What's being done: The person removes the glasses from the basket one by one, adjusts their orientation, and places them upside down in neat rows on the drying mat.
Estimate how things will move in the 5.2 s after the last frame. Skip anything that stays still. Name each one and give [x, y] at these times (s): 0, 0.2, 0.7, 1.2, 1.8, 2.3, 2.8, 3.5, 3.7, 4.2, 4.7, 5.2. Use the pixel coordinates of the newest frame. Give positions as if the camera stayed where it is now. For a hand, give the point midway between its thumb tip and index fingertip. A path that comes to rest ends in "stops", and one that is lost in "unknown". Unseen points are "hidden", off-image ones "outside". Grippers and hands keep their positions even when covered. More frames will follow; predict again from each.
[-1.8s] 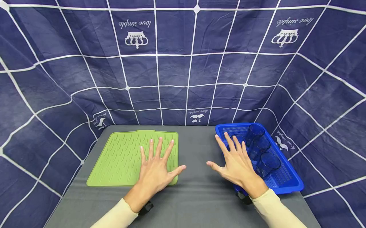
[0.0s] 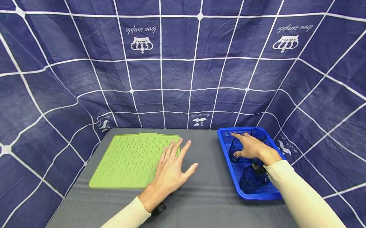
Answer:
translucent blue-gray drinking glass: [236, 150] [236, 150] [237, 150] [237, 150] [238, 142] [238, 140] [227, 142] [212, 147] [208, 148] [201, 150] [198, 150] [194, 149]
left hand: [192, 154] [192, 154] [193, 156] [191, 154] [189, 150] [189, 146] [191, 146] [194, 146] [194, 147] [194, 150] [192, 151] [189, 150]
right hand: [233, 146] [233, 147] [235, 147] [236, 147] [238, 140] [238, 137] [231, 140] [221, 143] [217, 145] [210, 146] [207, 147] [203, 147]

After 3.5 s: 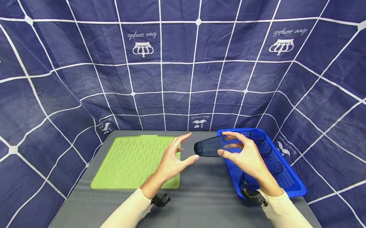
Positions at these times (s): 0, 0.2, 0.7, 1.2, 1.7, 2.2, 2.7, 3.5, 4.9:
translucent blue-gray drinking glass: [210, 146] [207, 148] [200, 150] [197, 149] [193, 149] [191, 149] [188, 150] [185, 149] [175, 146]
left hand: [193, 146] [194, 147] [194, 150] [192, 150] [188, 150] [185, 150] [182, 151] [176, 147] [166, 143]
right hand: [219, 143] [216, 144] [209, 146] [205, 146] [202, 147] [199, 147] [197, 148] stops

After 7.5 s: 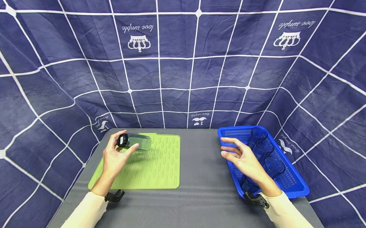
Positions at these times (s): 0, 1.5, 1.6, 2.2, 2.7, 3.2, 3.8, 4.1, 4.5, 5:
translucent blue-gray drinking glass: [134, 142] [122, 137] stops
left hand: [127, 138] [117, 130] [117, 130] [115, 130] [116, 132] [117, 132] stops
right hand: [220, 148] [244, 133] [245, 133] [250, 129] stops

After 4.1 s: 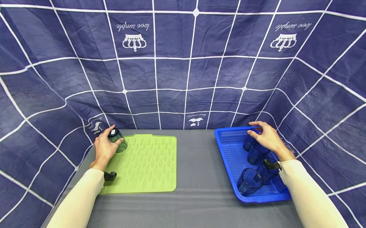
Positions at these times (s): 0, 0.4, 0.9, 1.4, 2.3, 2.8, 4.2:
translucent blue-gray drinking glass: [253, 140] [253, 140] [253, 140] [251, 139] [251, 139] [250, 137] [245, 133]

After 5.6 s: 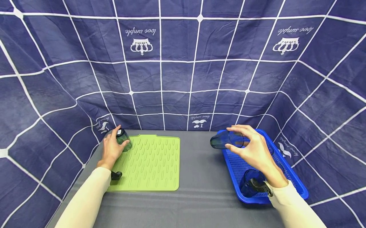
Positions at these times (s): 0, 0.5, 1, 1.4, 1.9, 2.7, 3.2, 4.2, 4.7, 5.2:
translucent blue-gray drinking glass: [226, 140] [219, 142] [213, 144] [208, 146] [203, 148] [198, 149] [195, 150] [187, 152] [185, 152] [184, 151]
left hand: [119, 134] [117, 134] [118, 130] [121, 130] [126, 130] [141, 134] [151, 137] [172, 148] [176, 151] [176, 150]
right hand: [227, 138] [218, 142] [213, 143] [209, 145] [203, 148] [199, 149] [196, 150] [191, 151] [192, 152] [193, 148]

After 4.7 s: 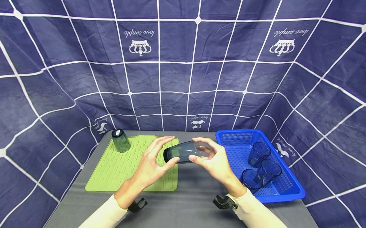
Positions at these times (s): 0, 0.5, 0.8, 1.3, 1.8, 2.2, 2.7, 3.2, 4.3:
translucent blue-gray drinking glass: [183, 152] [182, 151] [182, 150] [181, 150] [180, 151] [180, 151] [179, 150] [173, 148] [161, 146]
left hand: [174, 150] [174, 150] [175, 149] [176, 149] [176, 152] [176, 153] [174, 152] [168, 150] [156, 146]
right hand: [190, 151] [191, 148] [192, 146] [191, 146] [191, 147] [191, 147] [190, 147] [191, 147] [202, 148]

